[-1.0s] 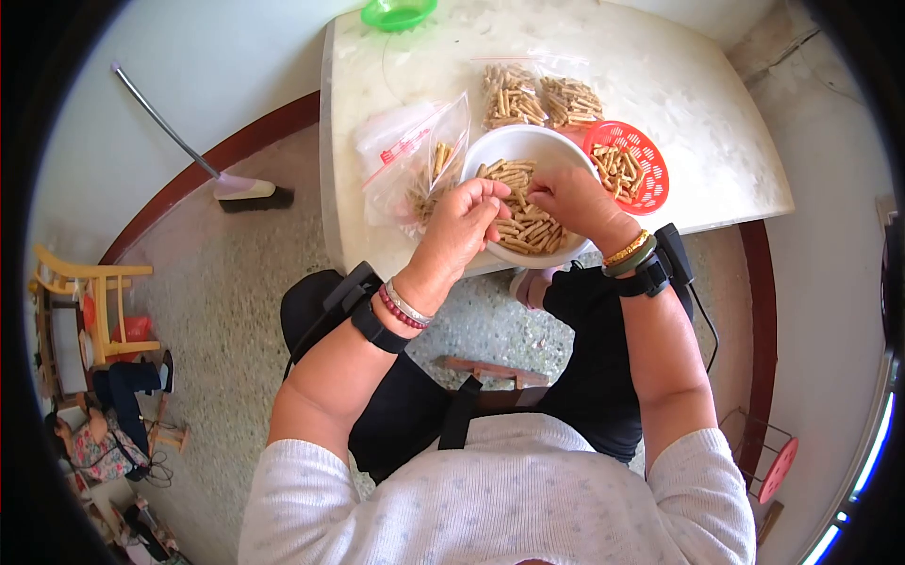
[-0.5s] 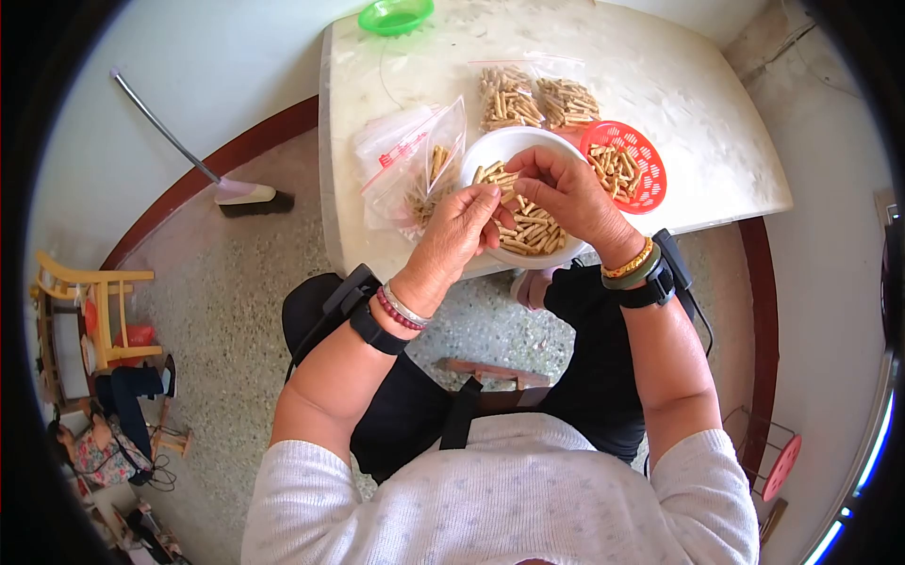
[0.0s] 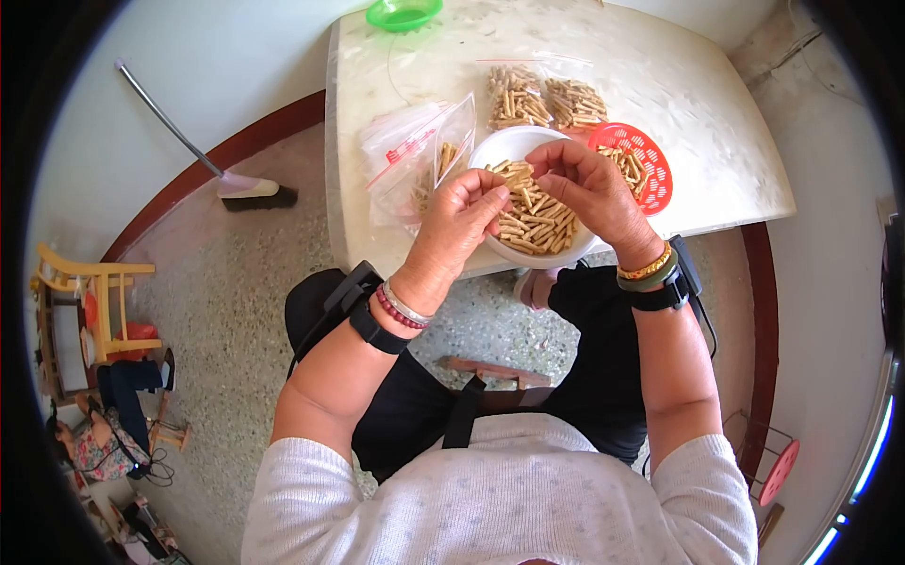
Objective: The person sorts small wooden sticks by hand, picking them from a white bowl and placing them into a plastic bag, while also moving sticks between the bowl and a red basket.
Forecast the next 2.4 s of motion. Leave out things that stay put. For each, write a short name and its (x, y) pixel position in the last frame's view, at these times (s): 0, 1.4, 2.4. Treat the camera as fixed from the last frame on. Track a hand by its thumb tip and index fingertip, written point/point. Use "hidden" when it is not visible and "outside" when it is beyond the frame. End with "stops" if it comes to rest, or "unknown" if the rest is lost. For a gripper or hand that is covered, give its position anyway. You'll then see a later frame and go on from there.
right hand: (539, 179)/(530, 163) (535, 188)/(537, 181) (538, 180)/(540, 181)

